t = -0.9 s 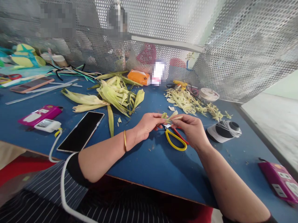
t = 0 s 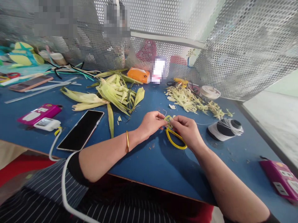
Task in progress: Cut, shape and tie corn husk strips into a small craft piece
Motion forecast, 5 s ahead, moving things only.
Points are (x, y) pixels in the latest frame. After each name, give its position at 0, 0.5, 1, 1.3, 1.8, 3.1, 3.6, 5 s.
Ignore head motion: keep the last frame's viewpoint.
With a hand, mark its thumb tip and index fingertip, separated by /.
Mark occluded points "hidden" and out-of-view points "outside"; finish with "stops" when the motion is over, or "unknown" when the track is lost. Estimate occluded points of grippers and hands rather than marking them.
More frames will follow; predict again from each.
knotted corn husk strips: (168, 120) (169, 121) (169, 121) (169, 121) (170, 124) (176, 131) (170, 124) (166, 115)
left hand: (168, 122)/(166, 120) (168, 123)/(166, 122) (168, 123)/(167, 122) (167, 124)/(167, 122) (169, 126)/(169, 126) (178, 134)/(171, 139) (173, 126)/(172, 131) (172, 118)/(172, 119)
right hand: (170, 120)/(173, 127) (169, 122)/(173, 129) (170, 122)/(174, 130) (169, 122)/(173, 128) (170, 119)/(170, 124) (171, 117)/(173, 123) (171, 117)/(174, 122) (166, 123)/(168, 132)

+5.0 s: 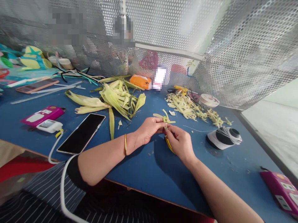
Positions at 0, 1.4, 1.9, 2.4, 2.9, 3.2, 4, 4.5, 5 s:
knotted corn husk strips: (166, 121) (166, 123) (171, 129) (169, 133) (170, 134) (171, 132) (171, 131) (166, 118) (166, 119)
left hand: (172, 125)/(171, 125) (167, 122)/(168, 122) (174, 128)/(169, 135) (175, 137)/(170, 141) (175, 139)/(172, 144) (175, 127)/(170, 137) (176, 131)/(172, 138) (170, 121)/(170, 119) (171, 123)/(170, 121)
right hand: (166, 129)/(167, 138) (169, 127)/(171, 134) (172, 123)/(175, 130) (172, 125)/(171, 122) (169, 126)/(172, 130) (181, 117)/(180, 119) (174, 122)/(174, 126) (168, 125)/(167, 132) (165, 128)/(167, 134)

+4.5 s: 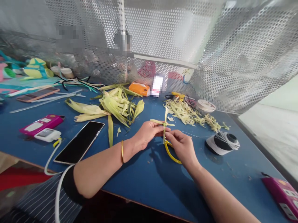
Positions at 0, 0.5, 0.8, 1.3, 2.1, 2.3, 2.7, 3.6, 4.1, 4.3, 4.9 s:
knotted corn husk strips: (165, 125) (165, 126) (165, 125) (164, 128) (168, 137) (169, 139) (169, 141) (165, 127) (165, 127) (164, 126) (163, 124)
left hand: (169, 127)/(169, 126) (170, 129)/(169, 127) (169, 128)/(169, 125) (169, 127)/(167, 130) (176, 140)/(169, 144) (177, 143)/(168, 147) (176, 143)/(165, 150) (169, 126)/(168, 132) (165, 127)/(167, 126) (164, 125)/(166, 125) (166, 127)/(165, 123)
right hand: (166, 132)/(167, 138) (164, 135)/(166, 141) (169, 131)/(170, 138) (164, 134)/(166, 142) (171, 128)/(171, 134) (169, 130)/(169, 133) (168, 131)/(170, 137) (168, 131)/(169, 135) (170, 131)/(169, 136) (170, 132)/(171, 136) (171, 129)/(171, 133)

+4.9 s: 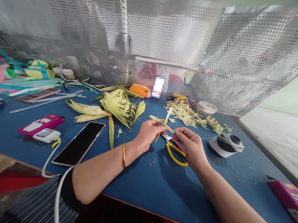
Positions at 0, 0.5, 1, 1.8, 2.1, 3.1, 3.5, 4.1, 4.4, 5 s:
knotted corn husk strips: (165, 125) (167, 127) (168, 130) (165, 125) (166, 126) (169, 129) (170, 130) (167, 129) stops
left hand: (168, 128)/(167, 123) (169, 127)/(169, 127) (171, 130)/(171, 130) (168, 127)/(164, 123) (168, 128)/(167, 126) (172, 129)/(172, 132) (172, 129)/(171, 136) (170, 130)/(169, 131) (168, 128)/(168, 124) (169, 131)/(170, 126)
right hand: (174, 130)/(173, 134) (172, 131)/(173, 134) (173, 131)/(172, 137) (165, 136)/(168, 139) (170, 133)/(169, 137) (175, 133)/(172, 132) (176, 133)/(171, 133) (174, 137)/(170, 138) (171, 138)/(168, 136) (171, 132)/(172, 139)

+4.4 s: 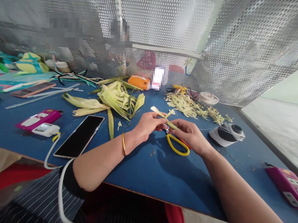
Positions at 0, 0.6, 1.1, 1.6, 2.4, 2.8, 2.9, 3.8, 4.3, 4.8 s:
knotted corn husk strips: (166, 119) (166, 121) (168, 123) (167, 124) (166, 123) (165, 122) (165, 122) (171, 130) (172, 134) (171, 133)
left hand: (167, 119)/(167, 116) (168, 122)/(170, 117) (170, 123)/(172, 122) (171, 125)/(169, 124) (170, 123)/(170, 124) (168, 121)/(167, 123) (168, 121)/(167, 122) (172, 132)/(175, 131) (171, 138)/(175, 138) (170, 135)/(174, 134)
right hand: (170, 129)/(168, 127) (171, 123)/(171, 130) (170, 124)/(171, 128) (171, 127)/(169, 131) (171, 125)/(173, 128) (171, 125)/(173, 128) (171, 125)/(172, 128) (180, 119)/(178, 121) (170, 127)/(173, 126) (171, 126)/(176, 129)

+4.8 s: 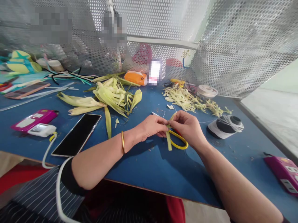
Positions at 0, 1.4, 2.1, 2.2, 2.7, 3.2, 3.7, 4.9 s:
knotted corn husk strips: (169, 128) (162, 114) (164, 116) (165, 117) (175, 118) (174, 118) hidden hidden
bunch of green corn husks: (112, 96) (112, 96) (112, 96) (112, 96) (112, 96) (106, 94) (115, 103) (137, 108)
left hand: (168, 130)/(172, 128) (164, 115)/(165, 116) (166, 120)/(169, 115) (166, 121)/(167, 114) (160, 119)/(162, 118) (120, 101)/(121, 103) (134, 98)/(134, 100) unknown
right hand: (168, 121)/(174, 123) (172, 116)/(172, 121) (171, 119)/(167, 122) (174, 118)/(170, 120) (180, 120)/(178, 113) (176, 118)/(176, 114) (147, 98)/(148, 100) (142, 95)/(141, 98)

